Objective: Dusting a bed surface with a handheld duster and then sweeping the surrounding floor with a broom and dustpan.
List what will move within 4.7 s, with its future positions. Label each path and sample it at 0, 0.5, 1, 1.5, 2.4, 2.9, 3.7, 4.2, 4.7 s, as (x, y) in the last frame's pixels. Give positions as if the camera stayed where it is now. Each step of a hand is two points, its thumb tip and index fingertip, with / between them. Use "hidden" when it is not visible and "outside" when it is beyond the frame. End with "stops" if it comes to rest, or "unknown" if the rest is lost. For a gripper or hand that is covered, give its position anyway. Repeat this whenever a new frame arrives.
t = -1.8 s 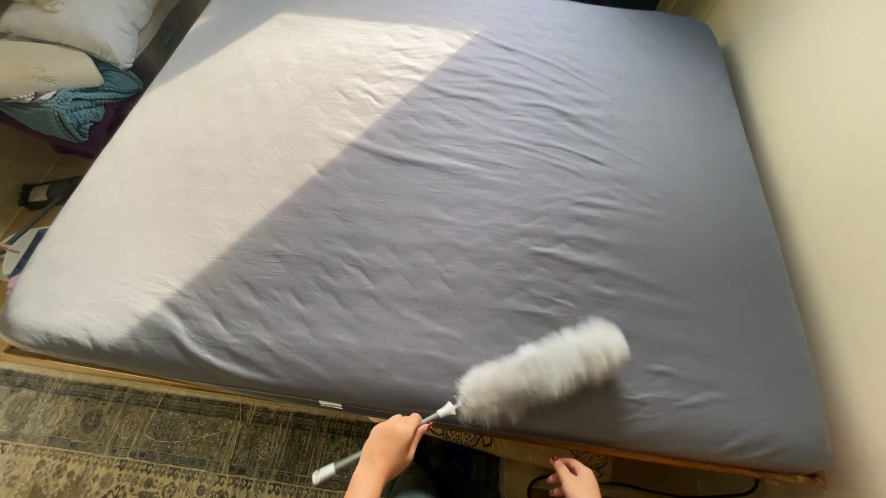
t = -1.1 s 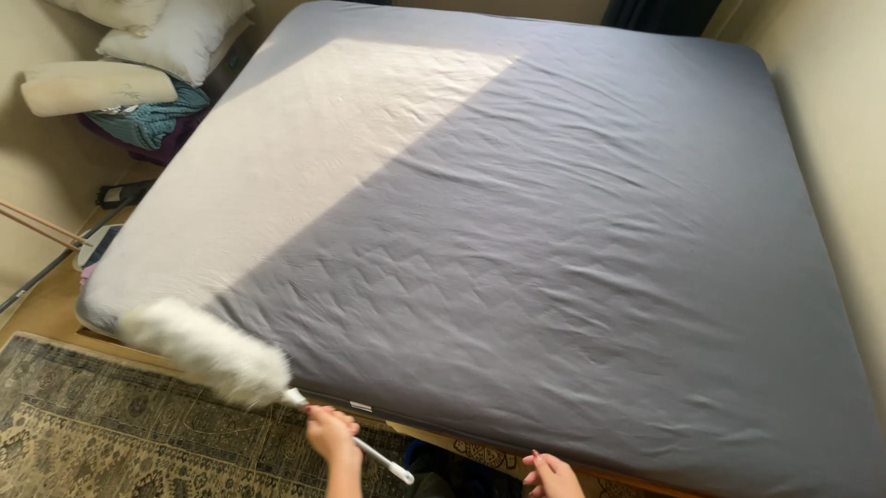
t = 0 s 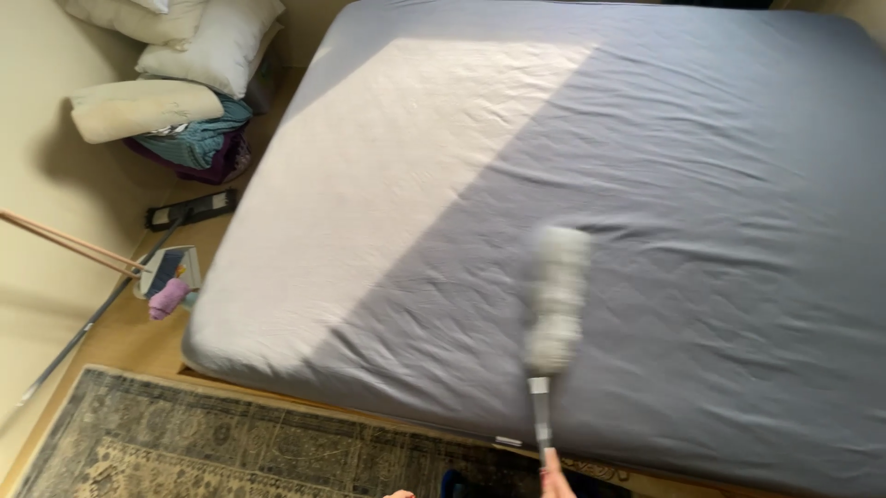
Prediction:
white fluffy duster: (554, 325) (285, 367) (561, 246) (258, 393) (572, 251) (155, 349) (567, 217) (192, 328) (635, 287)
left hand: (423, 477)/(422, 469) (404, 454)/(403, 447) (396, 472)/(396, 468) (329, 397)/(344, 402) (309, 376)/(295, 337) (299, 395)/(282, 350) (306, 399)/(278, 352) (305, 396)/(285, 353) (301, 390)/(279, 347)
right hand: (554, 461)/(554, 444) (423, 445)/(413, 434) (547, 360)/(550, 343) (398, 422)/(385, 409) (507, 309)/(518, 301) (282, 347)/(266, 334) (508, 285)/(518, 282) (311, 343)/(289, 323) (566, 380)/(566, 379)

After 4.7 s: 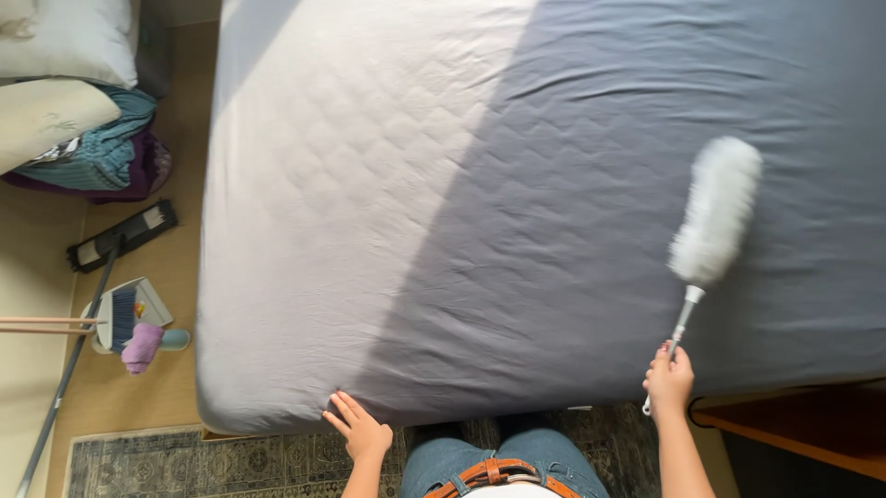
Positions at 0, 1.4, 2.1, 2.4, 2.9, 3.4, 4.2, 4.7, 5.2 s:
white fluffy duster: (709, 235) (233, 422) outside outside outside outside outside outside (216, 46)
left hand: (379, 426)/(338, 390) outside outside outside/(144, 491) (0, 443)/(27, 454) outside outside (28, 122)/(56, 139) (24, 18)/(51, 32)
right hand: (654, 345)/(650, 342) (407, 467)/(391, 444) outside (95, 470)/(97, 451) outside outside outside (55, 61)/(62, 62) (179, 74)/(196, 83)

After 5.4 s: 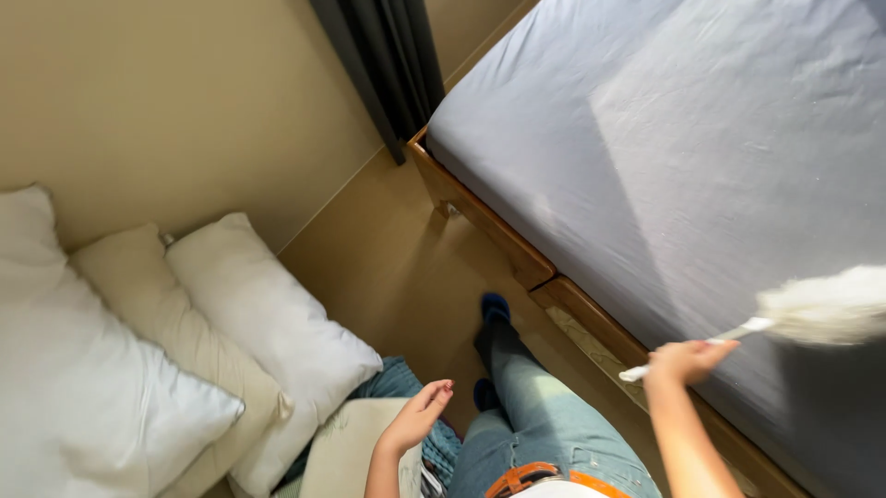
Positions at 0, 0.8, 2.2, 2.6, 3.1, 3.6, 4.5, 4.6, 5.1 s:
white fluffy duster: (810, 311) (678, 68) (767, 144) outside (586, 91) outside (712, 6) outside outside
left hand: (447, 391)/(453, 385) (461, 155)/(474, 174) (460, 68)/(462, 83) (444, 49)/(447, 62) (412, 35)/(418, 45) outside outside outside outside
right hand: (695, 341)/(728, 339) (629, 196)/(645, 178) (638, 157)/(649, 157) (455, 25)/(465, 19) (480, 97)/(495, 107) (464, 8)/(471, 7) (605, 15)/(604, 14) outside outside

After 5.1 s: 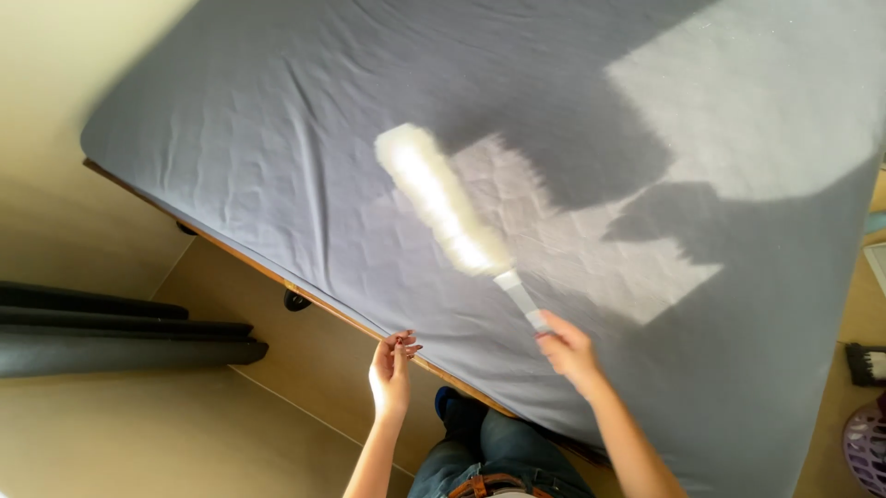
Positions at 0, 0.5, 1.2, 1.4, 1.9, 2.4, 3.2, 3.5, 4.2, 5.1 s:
white fluffy duster: (461, 228) (603, 166) (477, 138) (570, 172) (95, 293) (504, 120) (73, 194) (362, 84) outside (54, 90)
left hand: (403, 343)/(413, 336) (417, 324)/(426, 319) (375, 252)/(386, 250) (309, 241)/(320, 238) (172, 263)/(184, 258) (226, 205)/(240, 204) (173, 206)/(184, 207) (167, 180)/(167, 172) (160, 225)/(159, 200) (166, 230)/(167, 198)
right hand: (545, 343)/(540, 318) (565, 258)/(568, 255) (492, 241)/(492, 245) (516, 214)/(514, 212) (219, 289)/(214, 291) (462, 206)/(478, 197) (188, 212)/(176, 204) (332, 180)/(343, 171) (100, 163)/(89, 158) (129, 131)/(130, 132)

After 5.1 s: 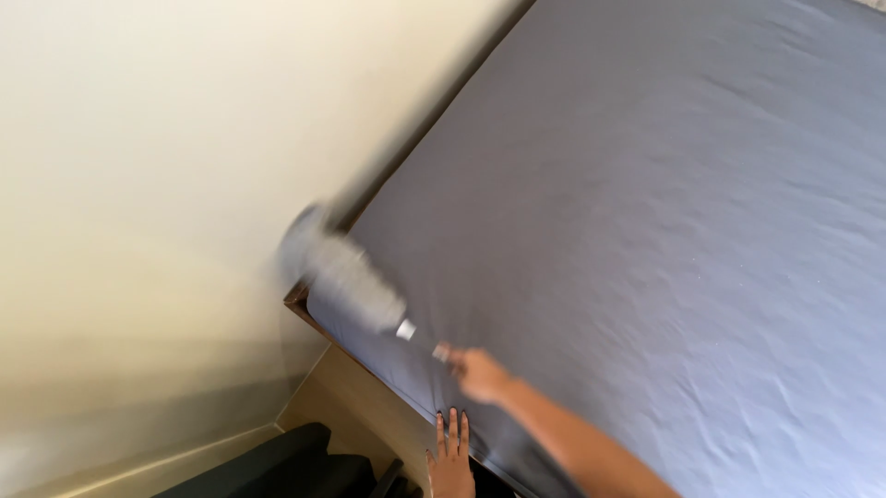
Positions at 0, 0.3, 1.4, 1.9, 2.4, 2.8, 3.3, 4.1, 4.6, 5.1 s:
white fluffy duster: (360, 288) (367, 394) (473, 491) outside outside outside outside outside outside outside
left hand: (464, 461)/(464, 415) (466, 467)/(466, 411) outside/(480, 493) outside outside outside outside outside outside outside
right hand: (465, 360)/(453, 351) (507, 425)/(483, 402) outside outside outside outside outside outside outside outside

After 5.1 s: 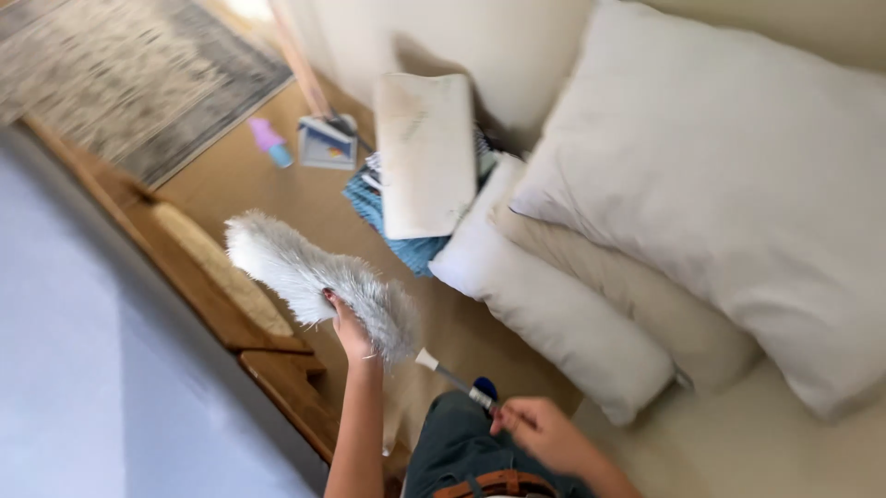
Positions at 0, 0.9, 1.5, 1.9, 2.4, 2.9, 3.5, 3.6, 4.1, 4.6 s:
white fluffy duster: (353, 304) (348, 139) (434, 132) (440, 134) (441, 139) (452, 135) (452, 135) (452, 135) hidden hidden
left hand: (331, 296)/(352, 296) (308, 206)/(330, 208) (340, 187)/(352, 190) (362, 169)/(371, 172) (337, 205)/(342, 204) (232, 174)/(240, 172) (228, 60)/(228, 58) (234, 46)/(231, 41) (288, 27)/outside unknown
right hand: (502, 418)/(499, 437) (388, 207)/(385, 214) (430, 204)/(431, 201) (428, 205)/(441, 204) (426, 184)/(440, 186) (324, 143)/(333, 136) (332, 106)/(333, 106) (338, 112)/(340, 113) (377, 158)/(379, 161) (361, 152)/(370, 154)

